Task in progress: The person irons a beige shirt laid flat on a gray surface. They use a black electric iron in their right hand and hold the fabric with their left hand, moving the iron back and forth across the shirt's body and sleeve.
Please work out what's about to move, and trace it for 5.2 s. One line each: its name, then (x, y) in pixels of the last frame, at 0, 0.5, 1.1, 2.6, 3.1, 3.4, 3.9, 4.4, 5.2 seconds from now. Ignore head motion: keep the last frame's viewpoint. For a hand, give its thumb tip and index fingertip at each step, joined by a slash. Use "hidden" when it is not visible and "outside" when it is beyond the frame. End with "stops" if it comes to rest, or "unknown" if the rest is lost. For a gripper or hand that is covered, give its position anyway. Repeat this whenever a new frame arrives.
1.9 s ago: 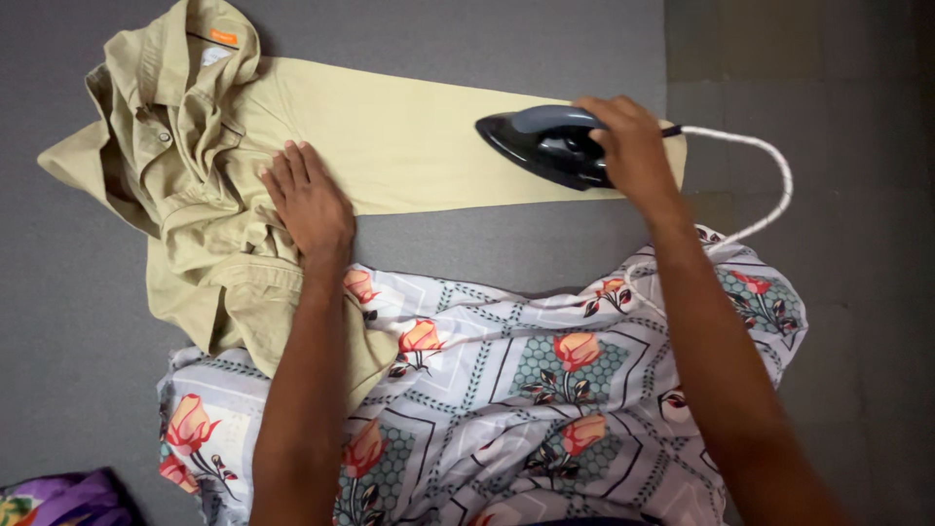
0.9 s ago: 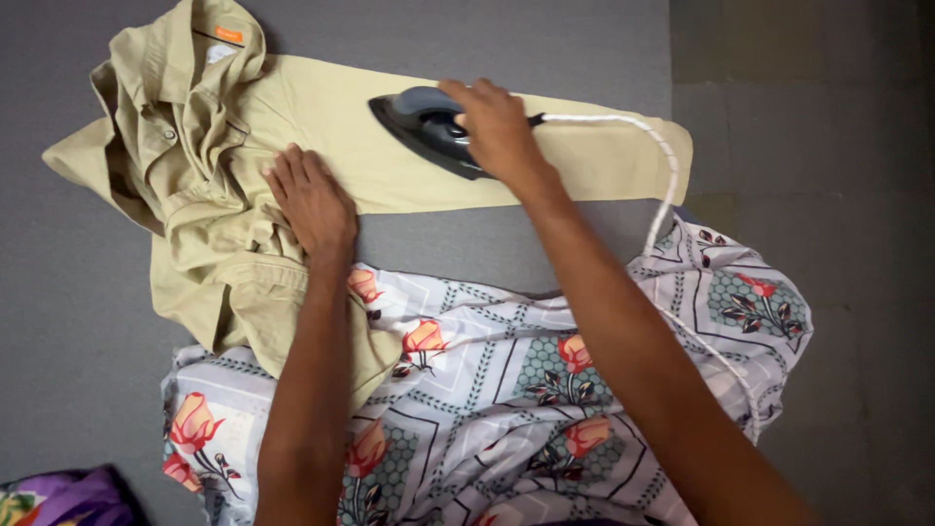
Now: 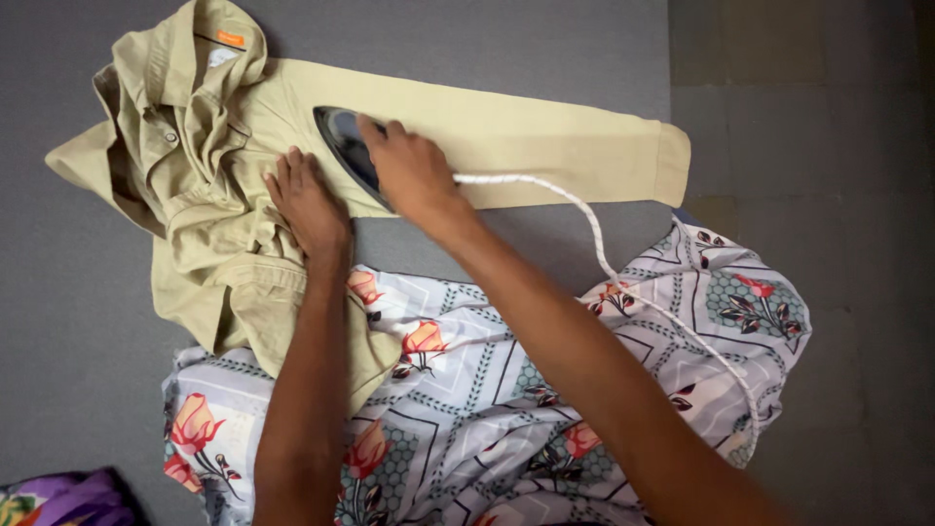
black electric iron: (373, 161) (372, 175) (366, 164) (379, 99) (459, 114) (552, 138) (610, 144) (498, 124) (368, 102)
right hand: (380, 155)/(367, 116) (387, 177)/(374, 134) (379, 166)/(365, 121) (385, 76)/(358, 46) (484, 94)/(457, 68) (579, 124)/(561, 94) (636, 130)/(620, 95) (517, 106)/(499, 75) (378, 80)/(350, 46)

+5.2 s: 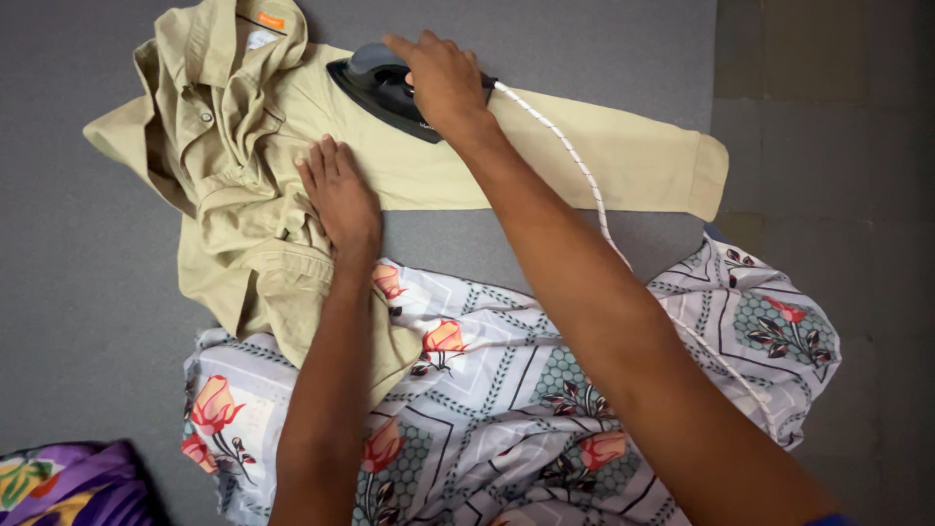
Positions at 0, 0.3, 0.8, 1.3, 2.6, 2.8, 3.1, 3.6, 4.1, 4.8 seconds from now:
black electric iron: (405, 94) (454, 103) (585, 131) (647, 135) (629, 191) (648, 192) (624, 191) (502, 193) (519, 196) (403, 174)
right hand: (416, 72)/(392, 37) (468, 86)/(449, 52) (612, 121)/(595, 82) (675, 123)/(658, 86) (660, 190)/(636, 157) (677, 190)/(652, 156) (647, 187)/(629, 151) (529, 186)/(495, 158) (535, 195)/(517, 159) (416, 181)/(409, 128)

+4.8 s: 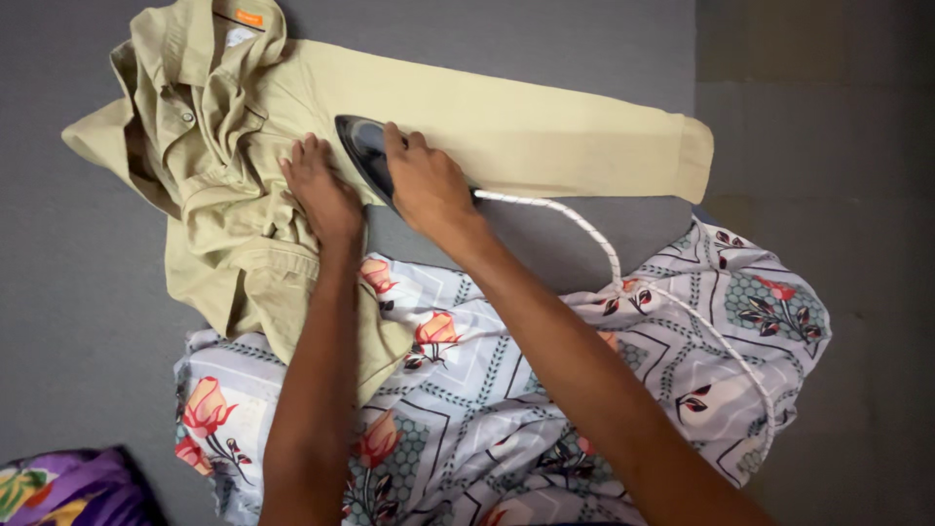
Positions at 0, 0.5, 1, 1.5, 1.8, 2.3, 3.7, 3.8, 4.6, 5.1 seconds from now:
black electric iron: (392, 169) (357, 122) (352, 101) (368, 147) (389, 179) (487, 200) (424, 165) (404, 159) (342, 112) (367, 152)
right hand: (405, 176)/(396, 123) (364, 120)/(364, 68) (357, 91)/(354, 43) (377, 142)/(372, 97) (389, 176)/(387, 136) (521, 205)/(485, 166) (425, 158)/(416, 116) (403, 151)/(397, 111) (333, 95)/(341, 67) (360, 146)/(362, 108)

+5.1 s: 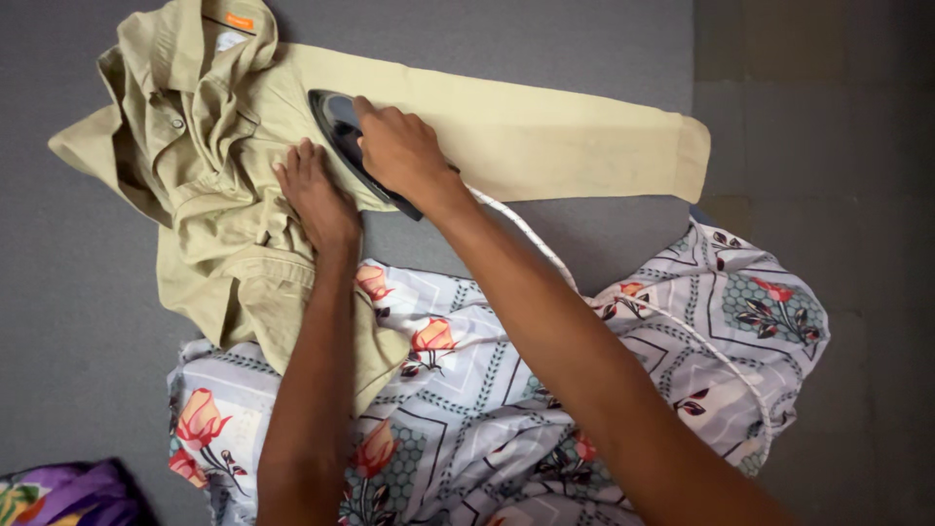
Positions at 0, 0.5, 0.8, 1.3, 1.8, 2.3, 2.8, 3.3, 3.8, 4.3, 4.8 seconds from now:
black electric iron: (370, 149) (429, 179) (489, 174) (599, 156) (602, 147) (467, 166) (384, 148) (340, 107) (367, 127) (453, 132) (568, 131)
right hand: (363, 143)/(364, 105) (433, 176)/(412, 138) (500, 170)/(476, 137) (620, 148)/(596, 116) (614, 141)/(596, 104) (473, 161)/(460, 119) (380, 139)/(383, 107) (343, 95)/(345, 64) (363, 115)/(363, 82) (464, 122)/(449, 88) (585, 120)/(563, 89)

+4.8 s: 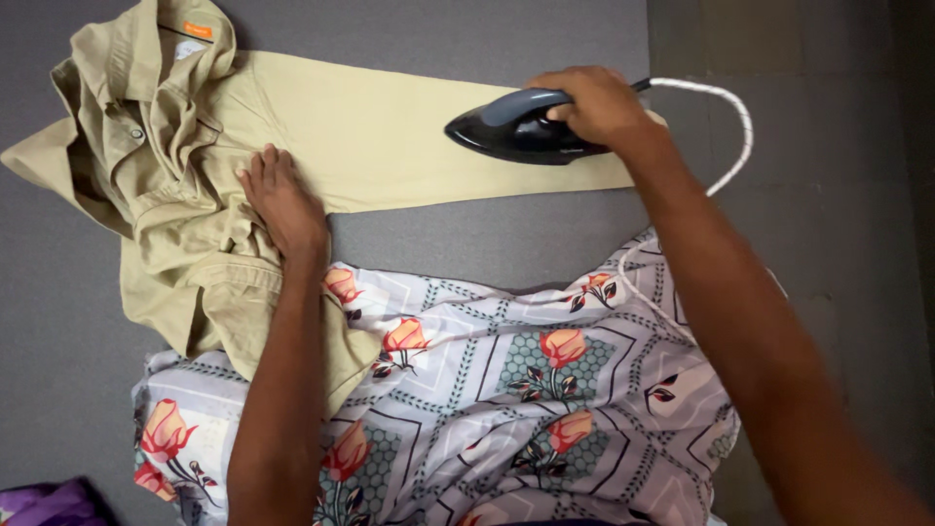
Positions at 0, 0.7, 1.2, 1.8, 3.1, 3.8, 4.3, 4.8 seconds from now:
black electric iron: (532, 127) (545, 135) (405, 171) (316, 133) (493, 132) (556, 128) (399, 142) (320, 123)
left hand: (291, 176)/(283, 152) (293, 171)/(286, 151) (292, 182)/(282, 151) (295, 189)/(281, 149) (290, 182)/(283, 154) (292, 174)/(286, 155) (292, 188)/(280, 155) (301, 197)/(279, 155)
right hand: (548, 116)/(525, 87) (555, 125)/(538, 95) (401, 164)/(405, 130) (319, 122)/(319, 95) (501, 123)/(491, 87) (564, 118)/(559, 86) (396, 127)/(408, 99) (305, 97)/(323, 82)

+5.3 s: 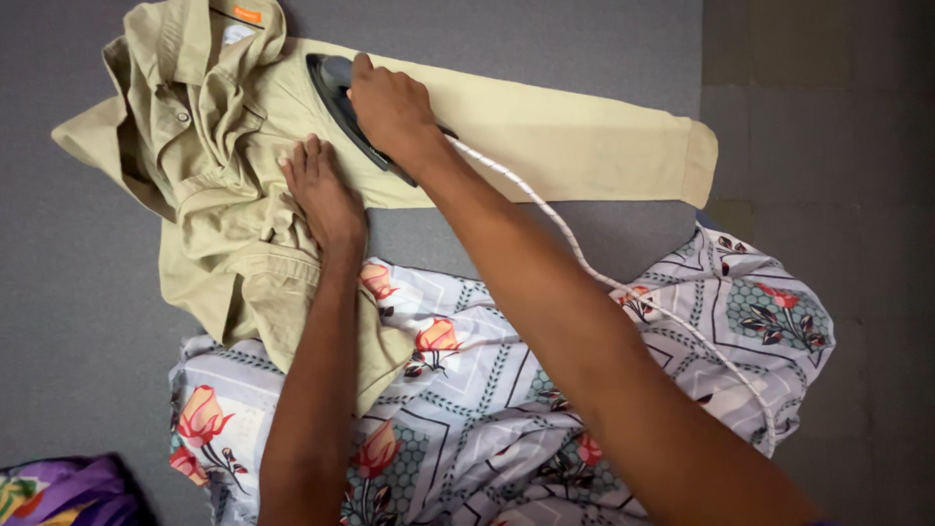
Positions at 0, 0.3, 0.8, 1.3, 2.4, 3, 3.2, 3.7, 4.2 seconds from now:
black electric iron: (364, 115) (387, 140) (468, 154) (602, 148) (429, 118) (367, 101) (388, 107) (505, 117) (596, 135)
right hand: (351, 92)/(368, 77) (376, 121)/(393, 103) (470, 144)/(479, 121) (614, 140)/(613, 118) (419, 100)/(432, 67) (360, 83)/(373, 52) (381, 92)/(390, 59) (507, 106)/(513, 78) (601, 124)/(613, 100)

